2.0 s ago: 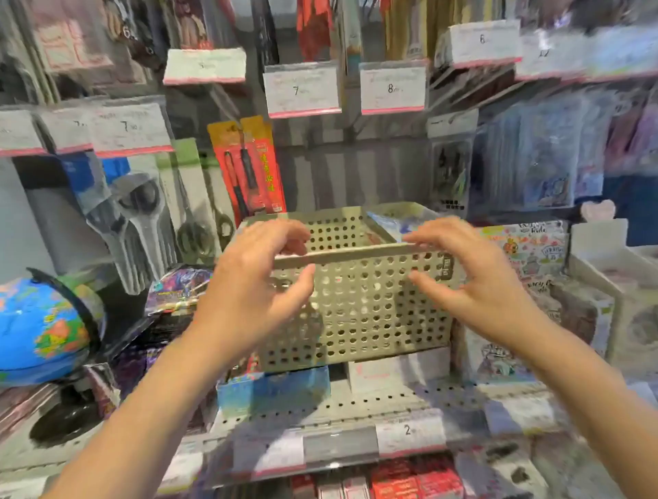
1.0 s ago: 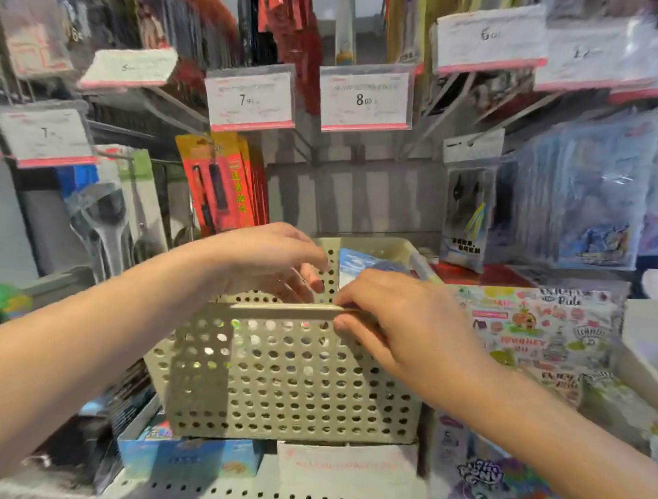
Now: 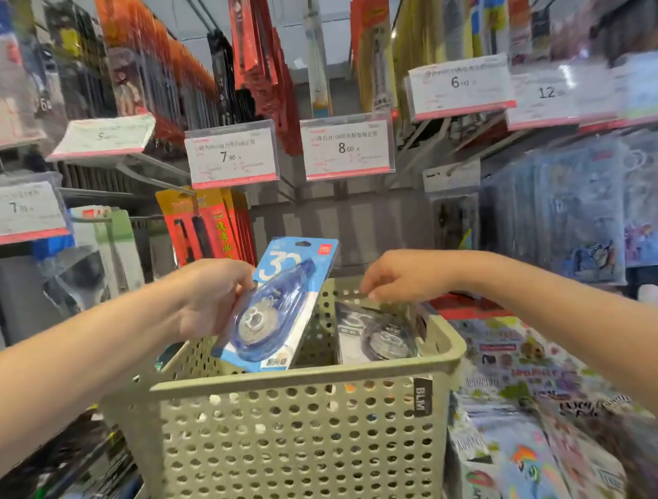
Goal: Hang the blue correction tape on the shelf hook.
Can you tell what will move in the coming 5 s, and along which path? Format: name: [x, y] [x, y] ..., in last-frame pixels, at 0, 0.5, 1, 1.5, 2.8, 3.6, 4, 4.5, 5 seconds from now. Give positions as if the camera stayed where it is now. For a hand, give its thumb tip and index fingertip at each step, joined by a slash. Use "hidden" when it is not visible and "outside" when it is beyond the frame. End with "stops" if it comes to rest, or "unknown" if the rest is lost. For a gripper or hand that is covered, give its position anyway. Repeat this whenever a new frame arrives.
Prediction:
blue correction tape pack: [276, 305] [258, 317] [272, 315] [275, 291] [372, 202] [366, 203] [370, 206] [372, 208] [383, 208]
black correction tape pack: [374, 335] [377, 335] [372, 311] [356, 273] [485, 222] [468, 202] [460, 201] [451, 210] hidden
left hand: [253, 292]/[265, 292] [275, 264]/[276, 279] [313, 246]/[328, 269] [327, 239]/[335, 264] [432, 112]/[440, 54] [428, 98]/[438, 56] [428, 100]/[437, 54] stops
right hand: [368, 292]/[364, 295] [352, 298]/[360, 311] [350, 251]/[361, 271] [361, 205]/[359, 209] [473, 223]/[485, 174] [452, 197]/[461, 156] [426, 204]/[442, 168] [405, 204]/[424, 186] [434, 228]/[450, 180]

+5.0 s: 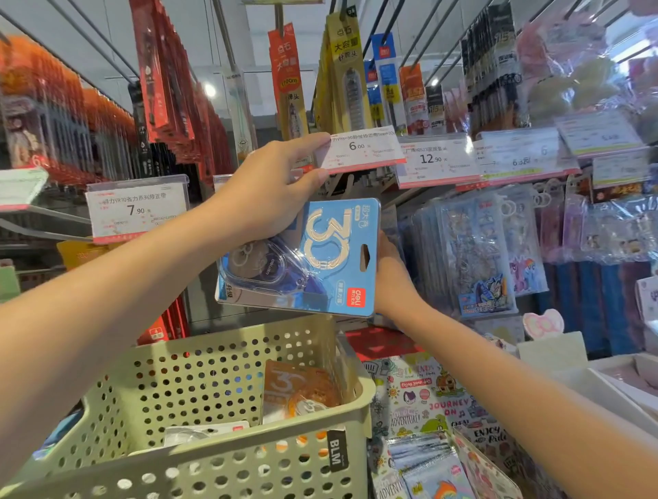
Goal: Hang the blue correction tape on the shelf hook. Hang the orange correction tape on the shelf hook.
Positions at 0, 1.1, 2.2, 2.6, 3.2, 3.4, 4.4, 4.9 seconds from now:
blue correction tape pack: [299, 257] [342, 249] [356, 241] [356, 243] [343, 255] [341, 255] [320, 254] [320, 254]
left hand: [330, 167]/[337, 125] [331, 164]/[334, 123] [326, 168]/[323, 137] [326, 171]/[323, 140] [326, 176]/[325, 141] [327, 177]/[323, 137] [275, 351]/[265, 348] [264, 397]/[264, 383]
right hand: [355, 271]/[368, 225] [347, 266]/[353, 235] [379, 211]/[373, 199] [377, 213]/[375, 203] [358, 229]/[357, 221] [355, 231]/[357, 218] [284, 338]/[274, 336] [283, 368]/[270, 361]

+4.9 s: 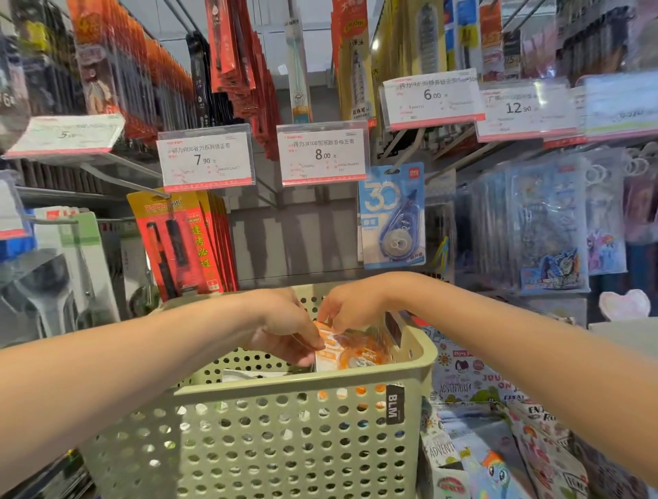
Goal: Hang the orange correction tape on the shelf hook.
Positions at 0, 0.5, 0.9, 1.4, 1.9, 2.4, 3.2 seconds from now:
orange correction tape pack: [350, 350] [344, 330] [327, 313] [342, 279] [381, 281] [387, 284] [409, 254]
blue correction tape pack: hidden hidden hidden [339, 354] [339, 354] [338, 338] [261, 291]
left hand: [315, 351]/[315, 337] [312, 320]/[324, 313] [299, 290]/[319, 285] [298, 271]/[301, 268] [322, 351]/[308, 356] [326, 341]/[330, 345] [253, 253]/[253, 258]
right hand: [331, 327]/[317, 320] [322, 294]/[309, 300] [317, 252]/[314, 246] [338, 266]/[336, 261] [375, 263]/[369, 250] [381, 266]/[373, 254] [412, 238]/[385, 232]

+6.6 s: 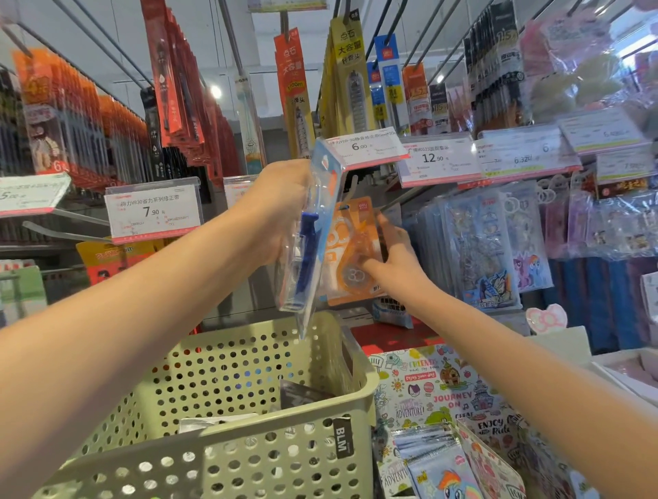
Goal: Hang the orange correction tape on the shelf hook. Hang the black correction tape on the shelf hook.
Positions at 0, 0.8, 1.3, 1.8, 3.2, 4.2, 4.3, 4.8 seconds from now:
orange correction tape pack: [352, 253] [337, 254] [318, 256] [318, 256] [318, 256] hidden hidden hidden
blue correction tape pack: [311, 235] [372, 236] [387, 274] [364, 238] [343, 253] [319, 252] stops
black correction tape pack: [305, 395] [305, 395] [305, 395] [305, 395] [305, 395] [305, 395] [299, 397] [296, 382]
left hand: [322, 173]/[326, 191] [332, 173]/[347, 180] [323, 162]/[334, 175] [323, 159]/[332, 178] [324, 192]/[327, 222] [287, 407]/[283, 410] [287, 408]/[284, 407] [274, 378]/[276, 375]
right hand: [356, 252]/[370, 210] [353, 279]/[379, 226] [393, 288]/[408, 236] [377, 249]/[381, 203] [363, 254]/[379, 214] [309, 388]/[284, 359] [310, 389]/[289, 374] [303, 354]/[298, 366]

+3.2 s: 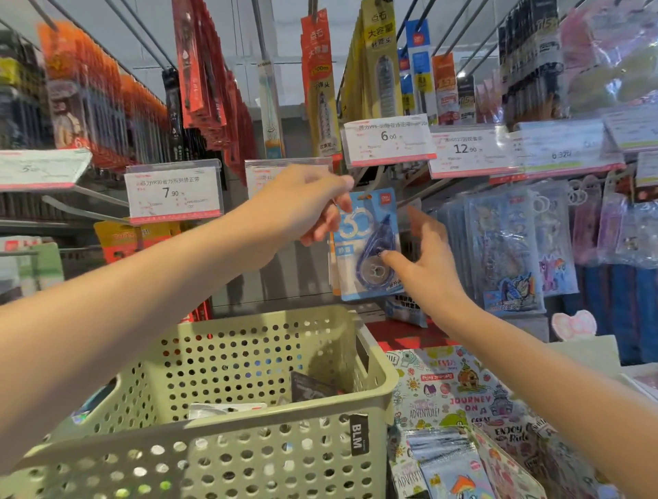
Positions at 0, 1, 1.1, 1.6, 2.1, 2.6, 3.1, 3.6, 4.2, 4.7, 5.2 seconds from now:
blue correction tape pack: [367, 244] [349, 239] stops
black correction tape pack: [317, 388] [317, 388] [309, 390] [307, 375] [287, 323] [312, 286] [317, 274] [323, 270] [349, 288] [394, 291] [406, 276]
black correction tape pack: hidden hidden hidden hidden hidden [306, 395] [317, 395] [306, 369] [227, 311] [225, 310] [301, 245]
left hand: [349, 180]/[351, 210] [297, 399]/[294, 402] [297, 400]/[294, 399] [285, 369]/[289, 366] [250, 300]/[260, 297] [259, 322]/[266, 319] [298, 406]/[298, 415] [282, 350]/[296, 351] [227, 267]/[242, 269] [297, 224]/[303, 265] [348, 148]/[358, 186]
right hand: [383, 248]/[401, 207] [320, 381]/[295, 350] [321, 382]/[299, 366] [315, 346]/[310, 359] [284, 281]/[291, 278] [298, 297]/[313, 249] [302, 286]/[326, 233] [310, 269]/[336, 231] [351, 270]/[341, 263] [400, 285]/[381, 258] [415, 278]/[412, 226]

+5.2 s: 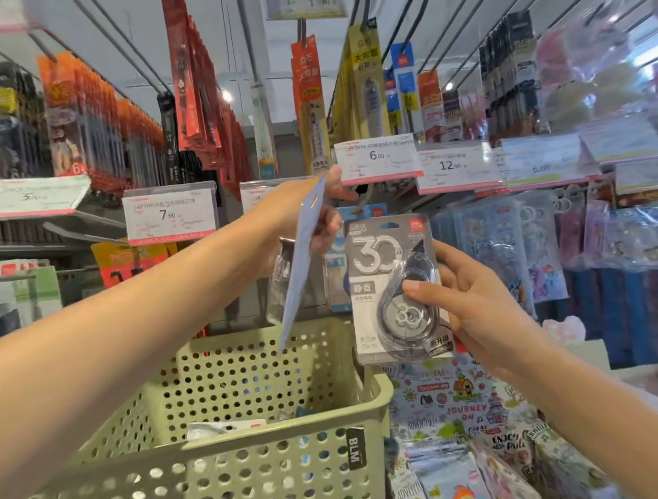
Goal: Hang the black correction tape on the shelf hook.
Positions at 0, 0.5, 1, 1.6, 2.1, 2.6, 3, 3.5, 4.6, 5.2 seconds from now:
black correction tape pack: [398, 289] [375, 254] [373, 249] [359, 253] [327, 260] stops
black correction tape pack: [296, 262] [296, 244] [294, 244] [295, 246] [331, 255] [373, 254] [389, 284] [378, 246] [366, 256] [361, 256]
left hand: [339, 167]/[349, 204] [339, 161]/[344, 183] [338, 164]/[340, 188] [338, 161]/[338, 189] [339, 176]/[349, 194] [343, 181]/[360, 190] [335, 171]/[347, 191] [334, 170]/[344, 187] [337, 172]/[346, 191] [338, 196]/[339, 219]
right hand: [407, 291]/[403, 240] [384, 256]/[400, 205] [382, 250]/[399, 206] [361, 252]/[384, 214] [382, 252]/[380, 209] [350, 284]/[376, 238] [402, 291]/[416, 248] [395, 243]/[403, 210] [375, 246]/[389, 221] [369, 249]/[376, 230]

